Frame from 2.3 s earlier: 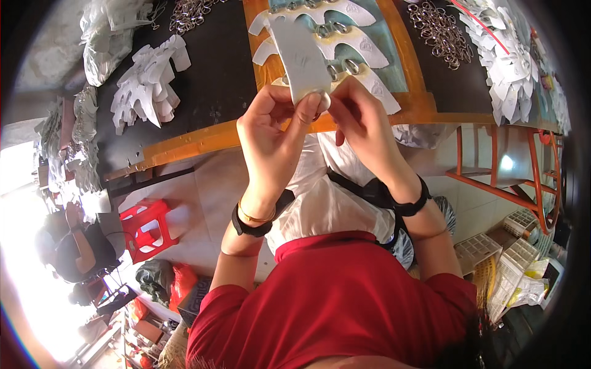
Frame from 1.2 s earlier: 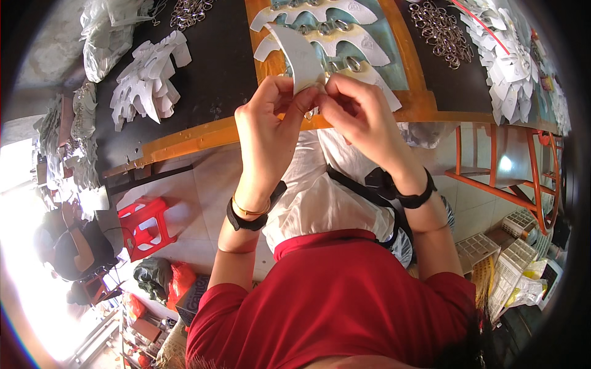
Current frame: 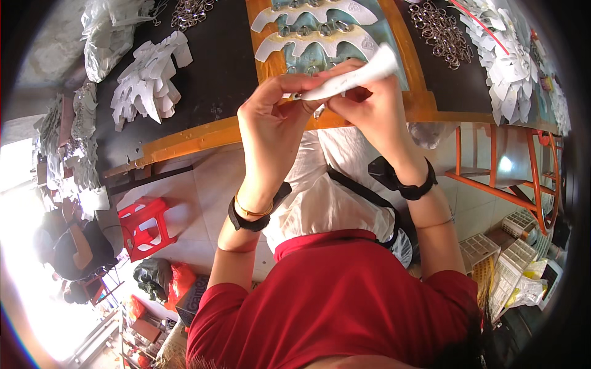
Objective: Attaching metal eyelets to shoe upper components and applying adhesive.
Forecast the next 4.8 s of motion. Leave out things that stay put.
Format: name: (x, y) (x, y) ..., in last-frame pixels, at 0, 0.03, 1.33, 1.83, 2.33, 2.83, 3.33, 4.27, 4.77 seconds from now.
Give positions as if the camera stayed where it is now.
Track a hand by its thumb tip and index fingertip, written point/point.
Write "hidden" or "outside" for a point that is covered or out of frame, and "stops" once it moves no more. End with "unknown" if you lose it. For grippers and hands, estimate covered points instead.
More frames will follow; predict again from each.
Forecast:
white shoe upper piece with metal eyelets: (331, 89) (328, 89) (338, 92) (321, 89) (319, 78) (317, 79) (327, 99) (341, 85) (335, 94)
left hand: (317, 91)/(311, 83) (316, 89)/(310, 80) (311, 80)/(324, 95) (294, 81)/(299, 85) (304, 85)/(307, 85) (308, 90)/(304, 89) (316, 108)/(318, 94) (329, 97)/(323, 91) (325, 94)/(316, 85)
right hand: (329, 97)/(325, 82) (330, 96)/(326, 82) (329, 113)/(332, 106) (324, 108)/(323, 102) (326, 89)/(337, 86) (327, 82)/(325, 59) (338, 90)/(324, 98) (367, 79)/(340, 77) (341, 80)/(333, 88)

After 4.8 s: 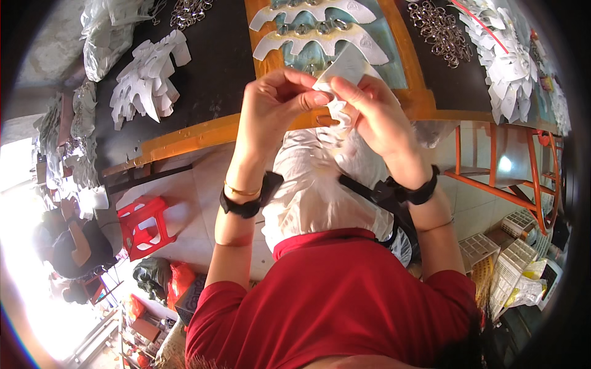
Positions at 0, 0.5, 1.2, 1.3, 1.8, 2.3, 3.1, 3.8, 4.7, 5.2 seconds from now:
white shoe upper piece with metal eyelets: (334, 96) (326, 85) (345, 71) (344, 69) (339, 68) (334, 79) (325, 87) (324, 98) (333, 109) (331, 104)
left hand: (324, 96)/(315, 86) (298, 77)/(301, 78) (340, 95)/(321, 87) (341, 94)/(323, 85) (329, 93)/(318, 86) (322, 96)/(295, 85) (311, 104)/(313, 90) (319, 107)/(310, 105) (330, 129)/(323, 84) (329, 112)/(318, 91)
right hand: (340, 82)/(332, 90) (344, 70)/(333, 77) (356, 84)/(341, 77) (356, 83)/(340, 76) (356, 76)/(336, 73) (344, 80)/(334, 68) (334, 83)/(318, 81) (331, 103)/(345, 83) (333, 83)/(328, 77) (342, 108)/(352, 92)

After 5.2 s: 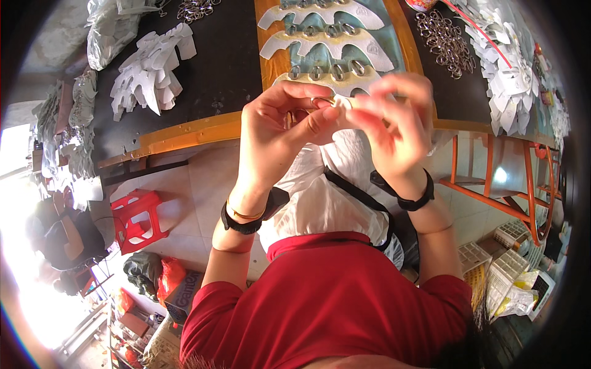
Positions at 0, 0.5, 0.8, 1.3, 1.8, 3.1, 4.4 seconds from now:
white shoe upper piece with metal eyelets: (338, 107) (333, 114) (330, 110) (329, 98) (336, 97) (336, 98) (333, 106)
left hand: (335, 115)/(325, 94) (326, 122)/(316, 103) (326, 119)/(314, 105) (321, 106)/(307, 95) (326, 102)/(324, 105) (331, 111)/(330, 102) (332, 123)/(322, 109)
right hand: (349, 112)/(361, 97) (338, 125)/(343, 110) (340, 120)/(342, 108) (357, 106)/(362, 59) (349, 89)/(339, 88) (346, 90)/(344, 89) (334, 111)/(337, 85)

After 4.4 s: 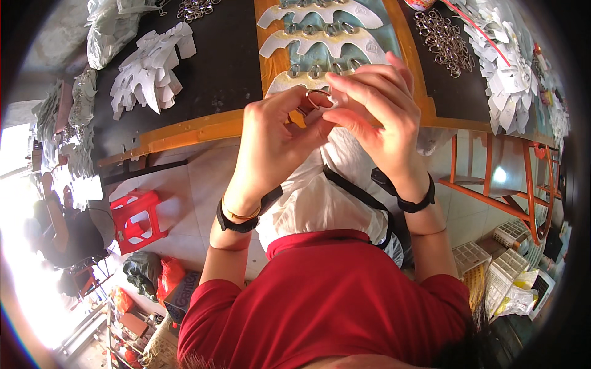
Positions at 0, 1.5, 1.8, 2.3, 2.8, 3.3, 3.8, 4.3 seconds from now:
white shoe upper piece with metal eyelets: (332, 103) (304, 83) (297, 90) (316, 75) (330, 78) (319, 73) (318, 84) (327, 102)
left hand: (331, 120)/(321, 107) (321, 109)/(306, 79) (320, 111)/(295, 75) (305, 109)/(278, 75) (254, 90)/(243, 81) (315, 94)/(321, 75) (313, 102)/(317, 93) (311, 92)/(307, 87)
right hand: (333, 109)/(336, 82) (348, 111)/(348, 95) (341, 116)/(341, 98) (327, 107)/(333, 95) (337, 98)/(326, 94) (333, 115)/(330, 85) (339, 110)/(333, 91) (342, 106)/(337, 92)

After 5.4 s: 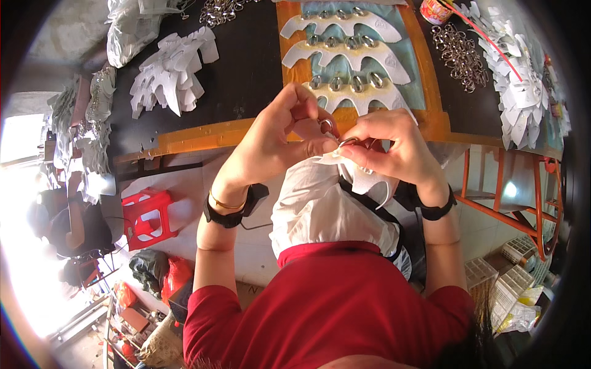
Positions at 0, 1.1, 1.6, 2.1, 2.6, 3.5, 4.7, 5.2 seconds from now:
white shoe upper piece with metal eyelets: (344, 155) (329, 82) (323, 76) (314, 93) (319, 94) (356, 78) (543, 96) hidden
left hand: (332, 146)/(322, 117) (327, 97)/(323, 89) (331, 102)/(326, 90) (320, 106)/(283, 88) (331, 105)/(308, 85) (325, 86)/(311, 61) (277, 109)/(284, 108) (281, 99)/(276, 93)
right hand: (348, 147)/(349, 144) (341, 89)/(344, 76) (339, 94)/(346, 85) (328, 109)/(328, 112) (342, 110)/(348, 79) (382, 91)/(385, 88) unknown

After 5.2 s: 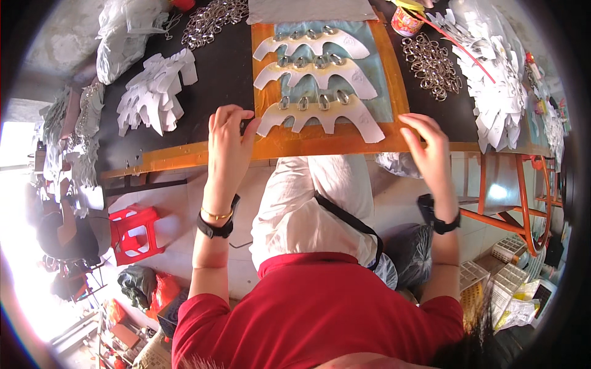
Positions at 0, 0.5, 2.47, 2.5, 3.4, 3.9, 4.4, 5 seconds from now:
white shoe upper piece with metal eyelets: (312, 41) (313, 39) (380, 144) (380, 144) (381, 141) (386, 144) (387, 140) (383, 136)
left hand: (253, 120)/(249, 114) (264, 46)/(252, 43) (378, 172)/(383, 173) (378, 171)/(384, 173) (374, 163)/(383, 168) (388, 172)/(389, 173) (387, 170)/(389, 169) (385, 163)/(388, 170)
right hand: (407, 130)/(406, 118) (371, 95)/(364, 79) (399, 177)/(398, 171) (398, 177)/(397, 171) (397, 177)/(395, 173) (397, 177)/(402, 172) (398, 174)/(402, 169) (394, 172)/(400, 167)

